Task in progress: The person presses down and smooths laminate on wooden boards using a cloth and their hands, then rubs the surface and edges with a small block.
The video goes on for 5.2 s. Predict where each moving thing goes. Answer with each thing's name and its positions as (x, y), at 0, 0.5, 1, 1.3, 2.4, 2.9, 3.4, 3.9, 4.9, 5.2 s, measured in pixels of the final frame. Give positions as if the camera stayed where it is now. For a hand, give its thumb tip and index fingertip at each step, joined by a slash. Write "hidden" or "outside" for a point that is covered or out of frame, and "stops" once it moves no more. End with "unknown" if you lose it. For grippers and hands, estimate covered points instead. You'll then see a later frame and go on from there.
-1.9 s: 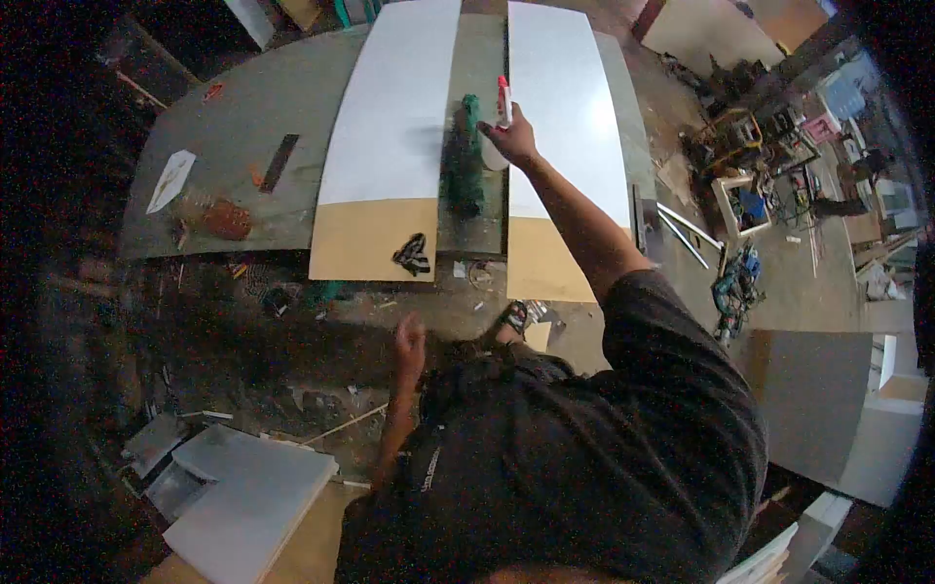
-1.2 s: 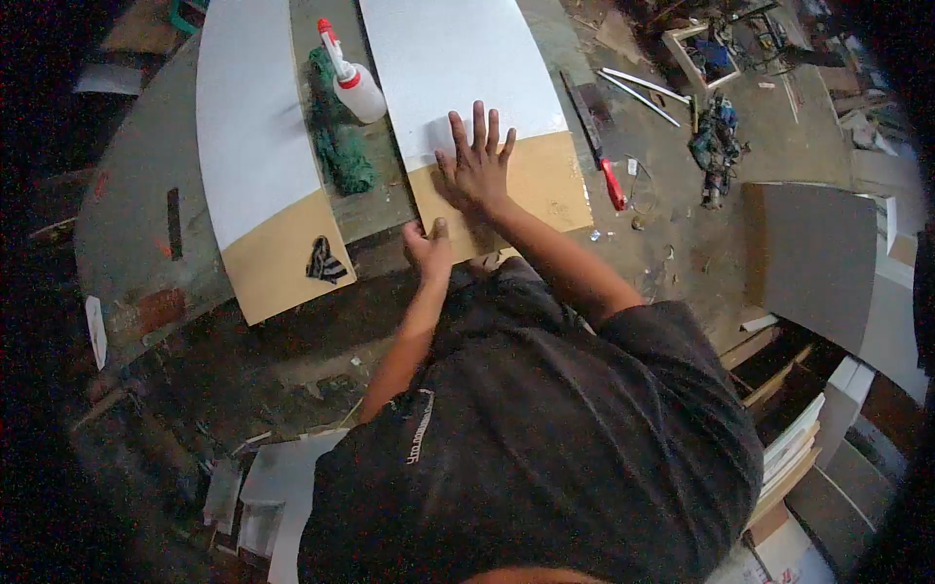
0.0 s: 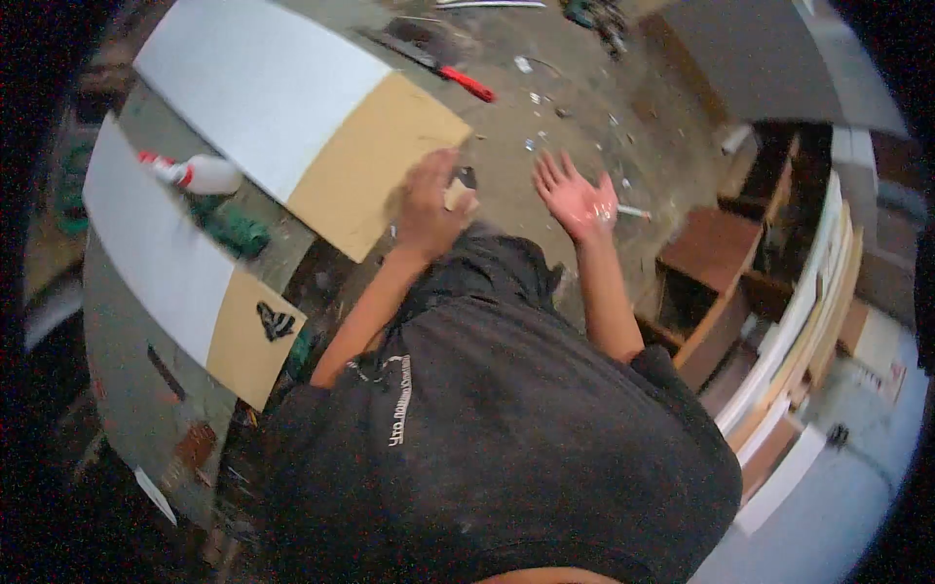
long green cloth-wrapped block: (224, 219) (224, 219) (227, 241) (269, 311) (334, 428) (322, 455) (354, 471) (242, 465) (191, 381) (191, 381)
small black striped cloth: (275, 323) (275, 323) (275, 323) (275, 323) (275, 323) (275, 323) (275, 323) (275, 323) (280, 314) (355, 292)
left hand: (470, 192)/(448, 153) (268, 226)/(218, 239) (268, 254)/(242, 257) (315, 345)/(292, 338) (386, 494)/(375, 485) (403, 512)/(384, 504) (377, 498)/(356, 487) (282, 484)/(271, 486) (275, 313)/(266, 311) (353, 295)/(353, 287)
right hand: (603, 171)/(558, 150) (526, 199)/(525, 168) (592, 219)/(596, 215) (357, 267)/(341, 245) (260, 288)/(254, 299) (265, 331)/(262, 324) (275, 404)/(255, 408) (442, 320)/(426, 306) (514, 288)/(518, 275) (386, 322)/(361, 304)

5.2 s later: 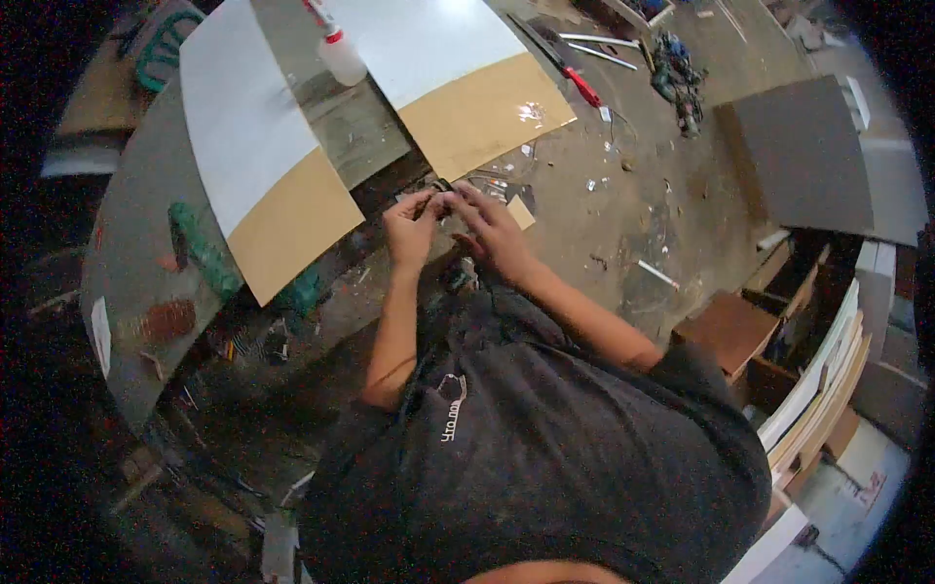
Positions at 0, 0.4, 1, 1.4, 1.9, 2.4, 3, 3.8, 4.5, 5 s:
small black striped cloth: (440, 197) (480, 161) (526, 139) (540, 118) (534, 94) (546, 95) (541, 74) (548, 71) (533, 95) (516, 77)
left hand: (435, 201)/(436, 195) (422, 130)/(424, 147) (421, 102)/(382, 87) (424, 102)/(383, 86) (418, 105)/(382, 88) stops
right hand: (458, 234)/(452, 197) (481, 171)/(474, 156) (504, 140)/(503, 126) (536, 116)/(537, 108) (533, 95)/(530, 86) (537, 90)/(545, 89) (532, 72)/(540, 72) (541, 72)/(542, 69) (492, 90)/(488, 82) (503, 74)/(504, 70)

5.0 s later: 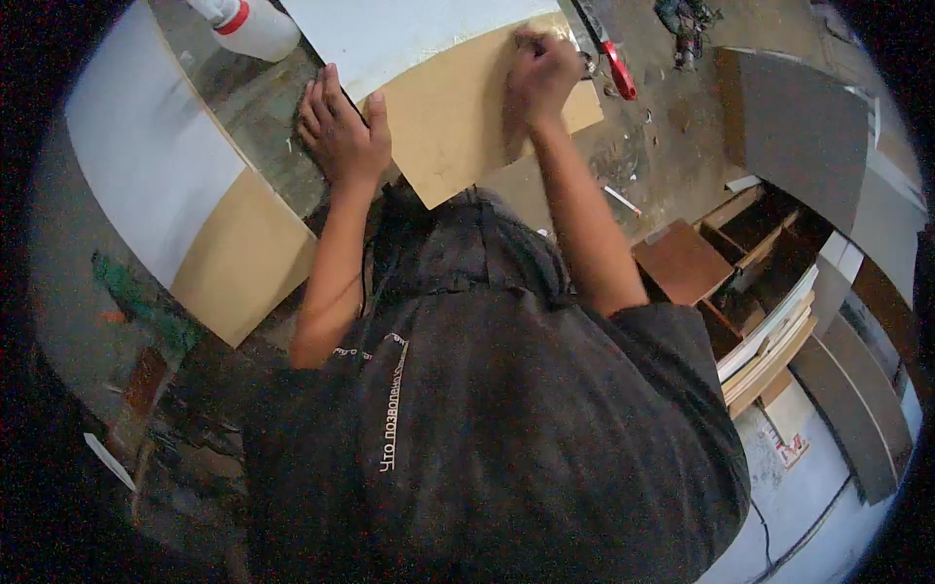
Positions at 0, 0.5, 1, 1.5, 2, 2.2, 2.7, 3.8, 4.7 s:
small black striped cloth: (538, 47) (500, 130) (490, 67) (429, 119) (479, 147) (464, 144) (489, 146) (475, 138) (479, 130)
left hand: (380, 93)/(331, 66) (370, 94)/(332, 67) (368, 95)/(333, 67) (346, 108)/(330, 68) (325, 126)/(322, 71) (334, 121)/(326, 70) (380, 93)/(323, 64) (345, 102)/(316, 70) (373, 87)/(328, 71)
right hand: (521, 42)/(522, 35) (479, 128)/(477, 113) (466, 77)/(464, 67) (412, 107)/(409, 96) (393, 118)/(382, 99) (449, 70)/(443, 57) (414, 115)/(403, 85) (391, 121)/(380, 96) (426, 118)/(407, 100)

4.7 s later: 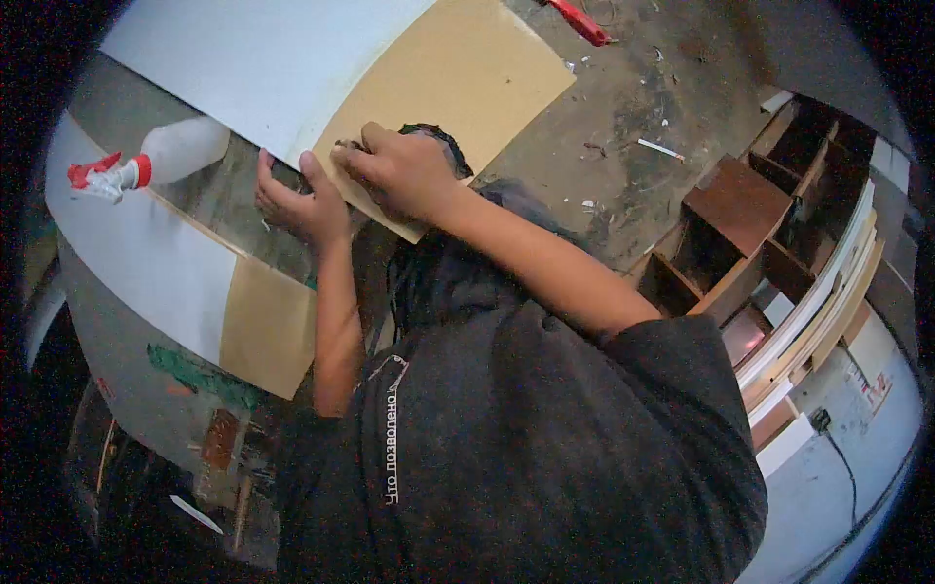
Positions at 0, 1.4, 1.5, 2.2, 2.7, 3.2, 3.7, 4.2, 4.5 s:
small black striped cloth: (431, 146) (555, 61) (553, 68) (442, 218) (483, 224) (576, 258) (629, 233) (566, 290) (562, 314)
left hand: (308, 149)/(263, 151) (311, 152)/(264, 152) (309, 152)/(264, 152) (311, 150)/(264, 151) (410, 182)/(365, 142) (524, 141)/(533, 114) (626, 112)/(621, 78) (554, 290)/(567, 240) (557, 330)/(584, 296)
right hand: (370, 157)/(343, 149) (541, 51)/(548, 41) (537, 62)/(540, 48) (448, 236)/(435, 225) (464, 228)/(471, 216) (561, 250)/(564, 238) (618, 218)/(618, 210) (567, 316)/(555, 292) (574, 327)/(557, 308)

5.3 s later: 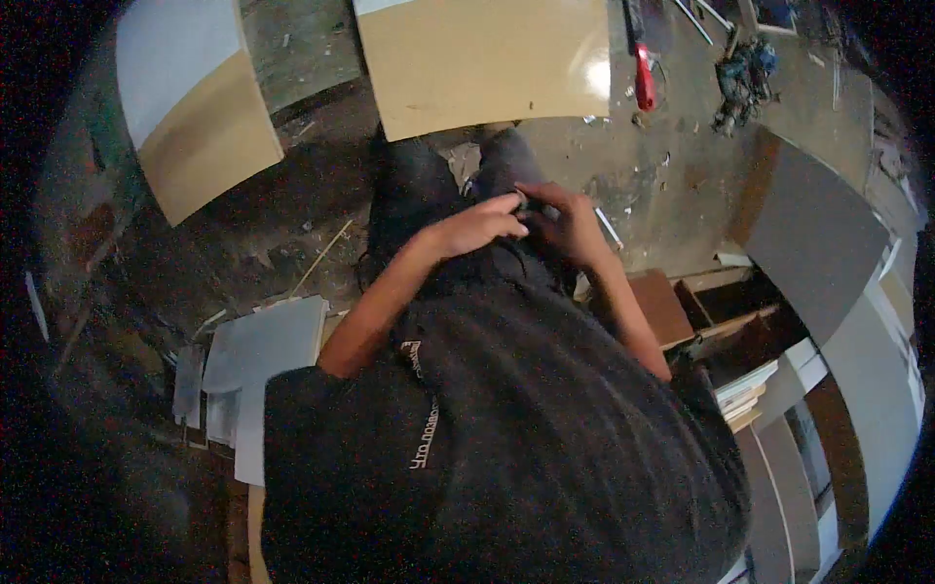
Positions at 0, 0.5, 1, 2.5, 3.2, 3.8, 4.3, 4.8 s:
small black striped cloth: (532, 209) (534, 169) (457, 100) (380, 63) (376, 36) (373, 14) (375, 13) (377, 27)
left hand: (526, 232)/(526, 209) (442, 182)/(455, 164) (335, 198)/(338, 197) (361, 210)/(362, 211) (350, 129)/(341, 114) (370, 63)/(354, 64) (382, 65)/(357, 65) (381, 63)/(356, 56)
right hand: (530, 217)/(521, 184) (553, 171)/(555, 154) (465, 144)/(440, 108) (368, 66)/(382, 48) (379, 54)/(380, 36) (365, 19)/(377, 13) (366, 15)/(387, 11) (367, 25)/(388, 24)

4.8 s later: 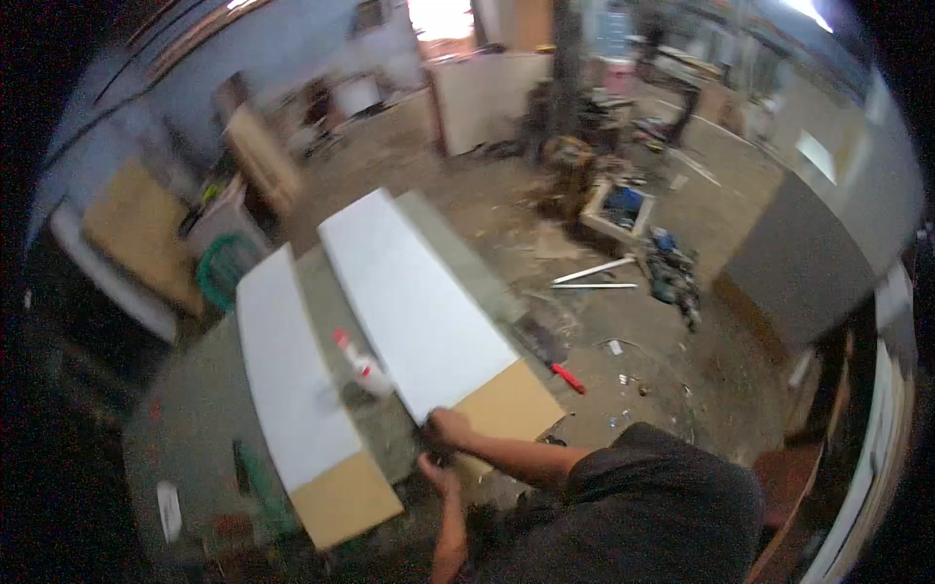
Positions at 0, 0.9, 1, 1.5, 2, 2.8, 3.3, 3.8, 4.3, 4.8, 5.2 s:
small black striped cloth: (432, 429) (453, 450) (436, 435) (440, 437) (439, 438) (469, 466) (456, 454) (440, 422) (505, 430) (534, 388) (524, 458)
left hand: (443, 448)/(428, 447) (460, 471)/(450, 468) (455, 471)/(444, 464) (457, 468)/(446, 465) (456, 465)/(452, 468) (439, 472)/(451, 467) (456, 478)/(458, 471) (445, 478)/(452, 475) (465, 491)/(462, 469) (486, 467)/(477, 438) (501, 427)/(487, 398)
right hand: (427, 429)/(437, 427) (446, 451)/(460, 449) (429, 437)/(442, 434) (431, 440)/(445, 437) (433, 442)/(447, 437) (463, 468)/(472, 465) (450, 456)/(462, 454) (428, 425)/(444, 420) (498, 430)/(512, 433) (525, 389)/(539, 391) (521, 457)/(527, 456)

